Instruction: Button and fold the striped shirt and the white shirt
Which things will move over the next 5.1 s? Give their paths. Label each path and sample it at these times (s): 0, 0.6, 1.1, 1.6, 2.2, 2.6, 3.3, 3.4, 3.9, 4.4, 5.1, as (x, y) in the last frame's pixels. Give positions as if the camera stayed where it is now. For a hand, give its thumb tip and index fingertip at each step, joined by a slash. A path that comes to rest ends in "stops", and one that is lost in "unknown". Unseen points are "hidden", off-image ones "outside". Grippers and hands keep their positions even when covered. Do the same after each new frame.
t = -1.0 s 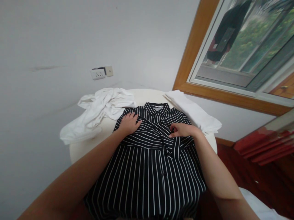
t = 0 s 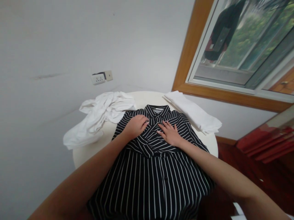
black and white striped shirt: (152, 159) (151, 160) (151, 160) (153, 159) (156, 159) (157, 157) (156, 159) (156, 158) (157, 145) (150, 140) (149, 160)
left hand: (148, 124)/(147, 121) (153, 135)/(146, 134) (154, 135)/(154, 132) (155, 139)/(159, 130) (154, 127)/(154, 121) (145, 109)/(143, 109) (148, 111)/(146, 110) (148, 108)/(146, 107) (146, 89)/(148, 87) (149, 89)/(148, 87) (131, 132)/(138, 131)
right hand: (158, 132)/(158, 125) (177, 116)/(180, 115) (183, 115)/(182, 116) (181, 116)/(178, 115) (167, 123)/(168, 118) (170, 109)/(172, 109) (167, 109)/(167, 108) (168, 107)/(167, 105) (169, 90)/(169, 89) (169, 94)/(171, 93) (177, 138)/(166, 135)

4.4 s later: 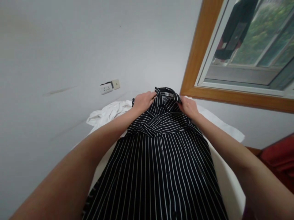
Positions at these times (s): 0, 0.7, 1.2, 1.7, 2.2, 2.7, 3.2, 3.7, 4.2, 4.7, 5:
black and white striped shirt: (158, 156) (157, 182) (157, 180) (157, 178) (157, 175) (154, 151) (156, 151) (155, 151) (154, 152) (154, 152) (150, 152)
left hand: (156, 98)/(155, 95) (137, 147)/(144, 145) (137, 120)/(130, 121) (130, 117)/(128, 122) (126, 109)/(128, 110) (127, 109)/(128, 101) (164, 139)/(165, 130) (164, 141)/(164, 133) (164, 141)/(164, 133) (164, 141)/(165, 133) (171, 145)/(172, 134)
right hand: (179, 102)/(180, 101) (190, 156)/(176, 151) (197, 122)/(196, 117) (193, 122)/(194, 121) (200, 111)/(201, 110) (185, 103)/(185, 99) (197, 136)/(198, 139) (192, 130)/(194, 134) (192, 133)/(189, 132) (188, 141)/(183, 139) (176, 145)/(168, 142)

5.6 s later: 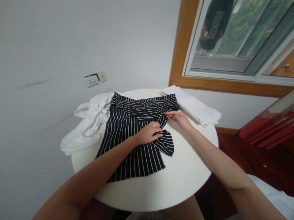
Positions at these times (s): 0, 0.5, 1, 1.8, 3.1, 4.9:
black and white striped shirt: (138, 133) (136, 131) (137, 133) (136, 133) (145, 134) (148, 136)
left hand: (162, 135)/(164, 133) (140, 112)/(146, 110) (138, 113)/(143, 112) (139, 113)/(135, 116) (169, 155)/(180, 149) (155, 126)/(154, 119)
right hand: (171, 117)/(167, 114) (163, 123)/(165, 121) (167, 116)/(168, 119) (166, 119)/(163, 121) (174, 120)/(181, 124) (179, 116)/(181, 121)

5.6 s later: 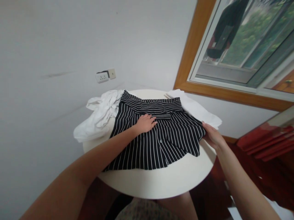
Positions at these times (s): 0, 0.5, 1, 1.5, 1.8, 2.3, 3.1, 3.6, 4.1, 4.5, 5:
black and white striped shirt: (153, 131) (155, 131) (154, 131) (151, 126) (153, 132) (151, 127) (151, 123) (154, 125) (158, 137) (157, 136) (158, 139)
left hand: (157, 122)/(156, 117) (155, 121)/(155, 117) (168, 150)/(169, 135) (169, 137)/(167, 138) (160, 150)/(164, 145) (158, 142)/(155, 144) (139, 146)/(137, 143) (133, 134)/(136, 133) (139, 160)/(144, 160) (145, 155)/(150, 147) (158, 194)/(168, 178)
right hand: (200, 123)/(200, 126) (198, 132)/(195, 134) (200, 134)/(198, 130) (199, 131)/(201, 130) (202, 137)/(202, 128) (200, 129)/(197, 124) (187, 129)/(189, 124) (202, 130)/(201, 130) (212, 149)/(207, 146) (177, 140)/(177, 134) (190, 172)/(186, 169)

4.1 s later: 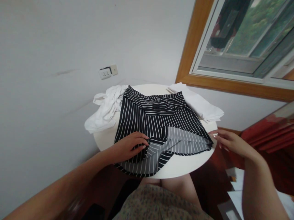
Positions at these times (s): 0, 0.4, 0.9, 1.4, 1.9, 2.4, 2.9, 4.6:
black and white striped shirt: (160, 127) (159, 127) (161, 129) (163, 130) (161, 130) (162, 130) (160, 131) (159, 113)
left hand: (144, 146)/(148, 147) (149, 143)/(153, 136) (161, 175)/(170, 162) (172, 196)/(184, 184) (119, 134)/(116, 138) (121, 139)/(118, 137) (116, 147)/(111, 151) unknown
right hand: (211, 137)/(208, 135) (178, 130)/(179, 125) (190, 157)/(187, 155) (185, 163)/(178, 160) (179, 146)/(174, 137) (170, 156)/(167, 139) (182, 138)/(179, 130) (185, 99)/(185, 98)

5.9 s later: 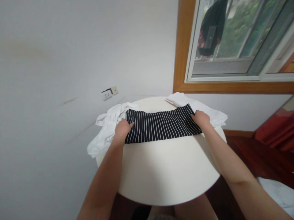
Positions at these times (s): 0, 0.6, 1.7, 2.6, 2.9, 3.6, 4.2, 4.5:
black and white striped shirt: (161, 126) (160, 126) (161, 127) (197, 140) (211, 120) (197, 108) stops
left hand: (133, 123)/(126, 123) (134, 126)/(129, 124) (137, 122)/(135, 121) (161, 130)/(161, 127) (172, 109)/(173, 110) (176, 94)/(174, 89) (178, 96)/(177, 91) (174, 93)/(174, 89)
right hand: (192, 115)/(196, 114) (182, 119)/(188, 118) (183, 117)/(186, 115) (220, 117)/(220, 113) (238, 98)/(239, 94) (211, 110)/(214, 107) (211, 112)/(216, 108) (213, 112)/(217, 108)

